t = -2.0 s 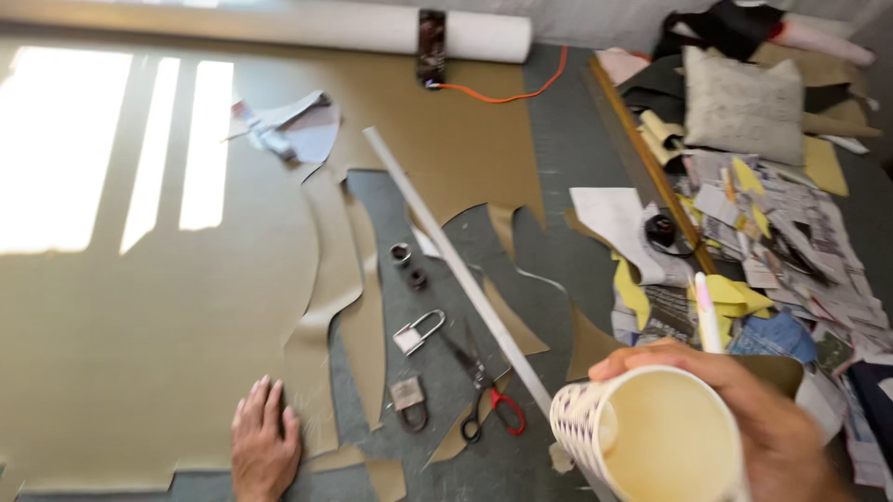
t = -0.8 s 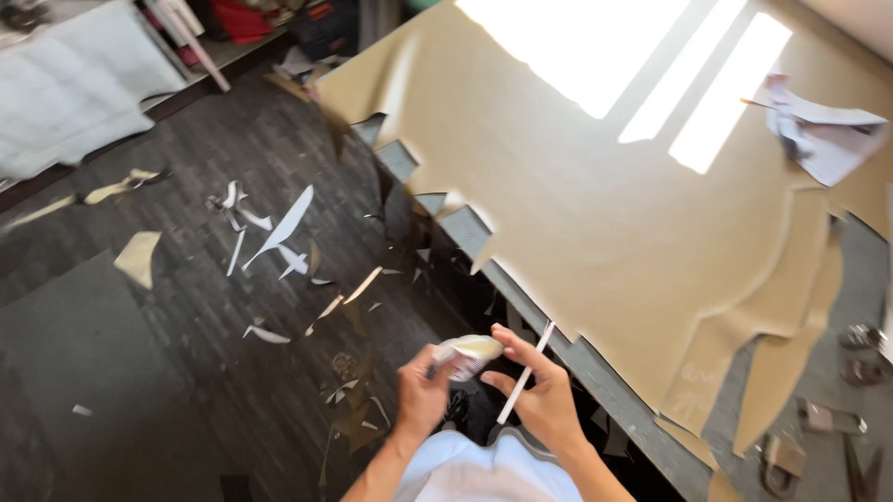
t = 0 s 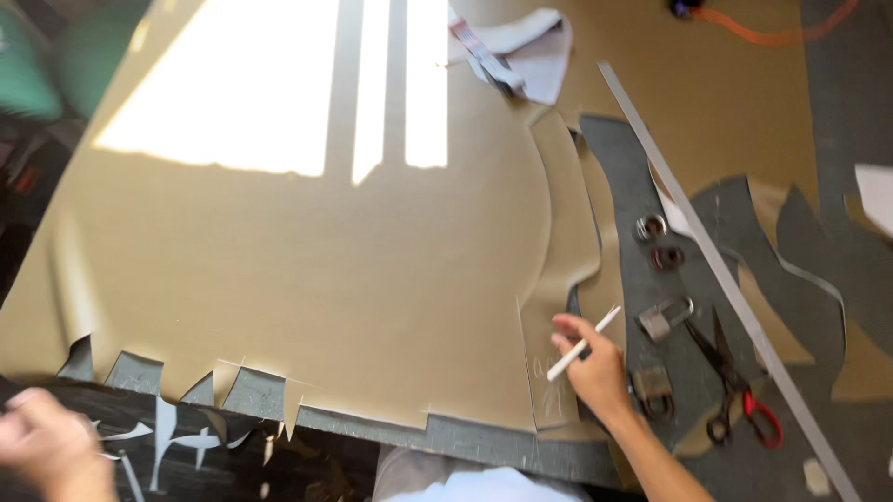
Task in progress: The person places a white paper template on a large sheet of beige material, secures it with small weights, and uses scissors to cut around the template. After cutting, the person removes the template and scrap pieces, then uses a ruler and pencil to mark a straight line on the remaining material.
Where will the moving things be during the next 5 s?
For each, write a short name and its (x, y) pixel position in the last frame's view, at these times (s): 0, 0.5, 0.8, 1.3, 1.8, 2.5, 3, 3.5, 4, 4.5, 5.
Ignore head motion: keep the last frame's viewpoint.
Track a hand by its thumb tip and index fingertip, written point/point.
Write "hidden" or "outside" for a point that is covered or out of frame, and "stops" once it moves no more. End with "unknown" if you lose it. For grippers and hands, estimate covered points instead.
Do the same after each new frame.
white marking pencil: (583, 343) (592, 355) (613, 382) (558, 369) (567, 367) (545, 376) (534, 401) (534, 406) (546, 389) (557, 418) (554, 429)
long curved white template with beige back: (562, 265) (562, 265) (581, 276) (500, 259) (481, 247) (505, 275) (516, 297) (520, 292) (530, 264) (532, 250) (533, 269)
left hand: (77, 364)/(52, 360) (540, 380)/(555, 315) (556, 341)/(587, 282) (519, 218)/(516, 203) (502, 284)/(486, 241) (498, 312)/(494, 302) (501, 300)/(504, 264) (508, 213)/(501, 175) (523, 247)/(519, 203) (520, 265)/(519, 216) (513, 267)/(515, 235)
right hand: (554, 342)/(558, 320) (554, 356)/(579, 327) (566, 375)/(586, 340) (515, 364)/(545, 316) (540, 355)/(547, 334) (520, 357)/(532, 339) (510, 383)/(529, 364) (513, 393)/(535, 371) (521, 377)/(537, 357) (528, 405)/(544, 413) (521, 417)/(539, 429)

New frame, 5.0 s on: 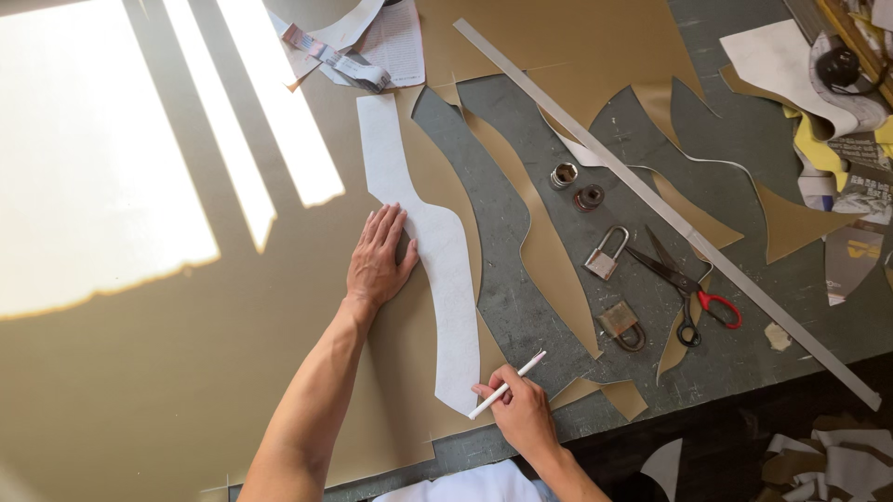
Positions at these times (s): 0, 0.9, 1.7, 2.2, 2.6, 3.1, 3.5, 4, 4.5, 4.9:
white marking pencil: (508, 385) (503, 370) (502, 378) (570, 334) (637, 330) (636, 326) (536, 292) (423, 327) (567, 233) (636, 226)
long curved white template with beige back: (433, 240) (443, 225) (444, 230) (437, 225) (429, 232) stops
tarnished brass padlock: (622, 325) (622, 325) (622, 325) (622, 325) (616, 324) (613, 319) (512, 295) (471, 308) (435, 320) (435, 320)
left hand: (415, 243)/(405, 209) (427, 239)/(415, 202) (426, 242)/(417, 208) (425, 243)/(416, 208) (429, 265)/(419, 236) (414, 354)/(398, 329) (426, 359)/(414, 333) (425, 359)/(411, 332) (402, 352)/(393, 328) (402, 272)/(398, 247)
right hand: (474, 387)/(495, 390) (467, 381)/(493, 377) (462, 391)/(491, 381) (531, 335)/(542, 326) (596, 333)/(618, 298) (596, 334)/(619, 294) (512, 325)/(508, 290) (444, 338)/(431, 331) (529, 247)/(537, 224) (594, 239)/(607, 215)

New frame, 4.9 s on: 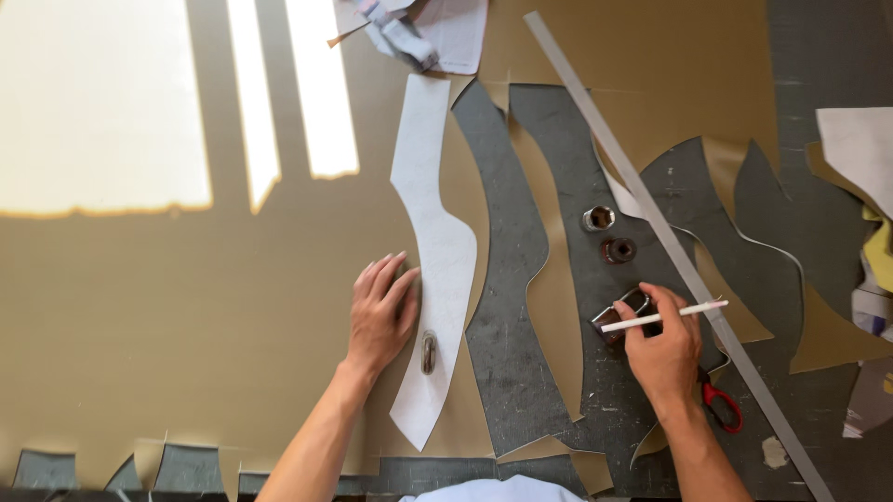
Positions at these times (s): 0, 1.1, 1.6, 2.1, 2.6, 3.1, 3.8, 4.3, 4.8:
white marking pencil: (663, 317) (465, 233) (624, 217) (583, 166) (438, 85) (440, 123) (579, 172) stops
silver long-shackle padlock: (621, 315) (441, 268) (441, 258) stops
shiny silver socket: (599, 219) (599, 219) (598, 217) (557, 160) (420, 86) (417, 92) stops
dark metal socket: (618, 251) (618, 251) (588, 229) (558, 206) (422, 127) (410, 162) stops
red and black scissors: (716, 400) (716, 400) (716, 400) (716, 400) (716, 400) (716, 400) (716, 400) (700, 370) (702, 378)
left hand: (410, 295)/(412, 270) (415, 272)/(414, 242) (425, 275)/(420, 245) (426, 270)/(420, 240) (423, 271)/(419, 240) (423, 273)/(417, 242) (428, 274)/(423, 245) (434, 278)/(428, 248) (431, 281)/(424, 250)
right hand: (614, 314)/(635, 292) (423, 241)/(448, 227) (585, 230)/(608, 198) (543, 178)/(561, 158) (404, 95)/(424, 78) (403, 145)/(427, 102) (595, 219)/(588, 191) (668, 385)/(710, 367) (689, 413)/(713, 390)

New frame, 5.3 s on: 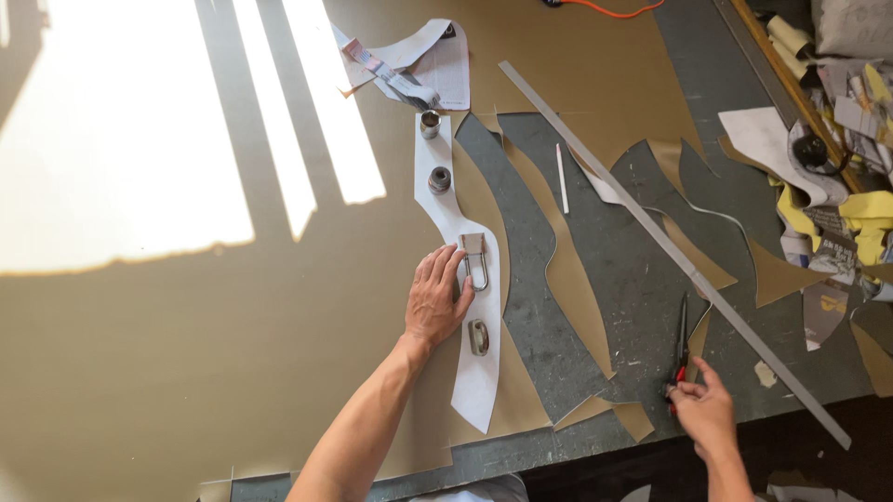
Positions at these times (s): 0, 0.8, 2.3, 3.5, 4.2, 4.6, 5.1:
red and black scissors: (681, 356) (494, 499) (467, 473) (478, 452) (487, 439) (493, 426) (494, 414)
left hand: (468, 280)/(460, 250) (468, 365)/(467, 324) (452, 397)/(457, 388) (454, 403)/(459, 392) (454, 408)/(461, 397) (457, 402)/(462, 391) (468, 374)/(460, 343)
right hand: (673, 389)/(696, 356) outside outside/(446, 501) (445, 495)/(454, 488) (453, 478)/(466, 474) (460, 467)/(475, 465) (465, 458)/(476, 455)

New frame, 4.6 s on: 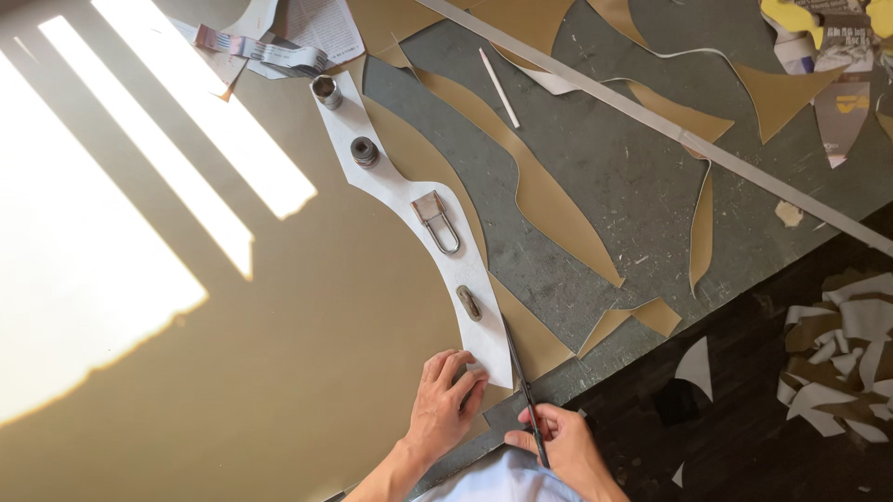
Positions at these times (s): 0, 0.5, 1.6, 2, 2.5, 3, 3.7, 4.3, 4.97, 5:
tarnished brass padlock: (469, 303) (469, 303) (450, 307) (450, 304) (437, 301) stops
red and black scissors: (525, 390) (523, 377) (528, 378) (529, 377) (524, 373) (521, 367) (512, 351) (510, 340) (508, 330) (508, 331)
left hand: (480, 385)/(481, 374) (480, 359)/(461, 333) (458, 327)/(449, 297) (477, 336)/(458, 283) (482, 360)/(469, 278) (480, 361)/(471, 277) (482, 363)/(473, 281) (481, 365)/(472, 280) (465, 302)/(446, 244) (459, 291)/(441, 232)
right hand: (506, 437)/(521, 428) (509, 425)/(519, 416) (516, 425)/(526, 415) (518, 426)/(527, 416) (510, 423)/(519, 411) (506, 414)/(516, 403) (495, 387)/(508, 382) (493, 382)/(505, 375) stops

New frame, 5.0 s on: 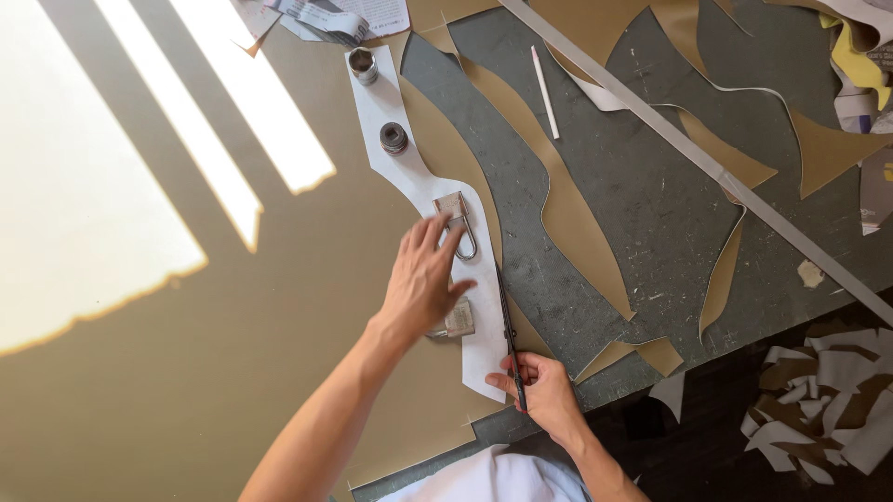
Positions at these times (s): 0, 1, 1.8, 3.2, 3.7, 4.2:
red and black scissors: (509, 336) (500, 304) (500, 302) (501, 293) (503, 287) (505, 284)
left hand: (469, 291)/(460, 228) (460, 286)/(466, 202) (456, 287)/(464, 199) (457, 293)/(463, 204) (455, 295)/(462, 205) (459, 306)/(462, 216)
right hand: (488, 380)/(501, 372) (479, 347)/(492, 342) (481, 338)/(491, 339) (482, 328)/(492, 327) (487, 323)/(497, 322) (492, 328)/(501, 325)

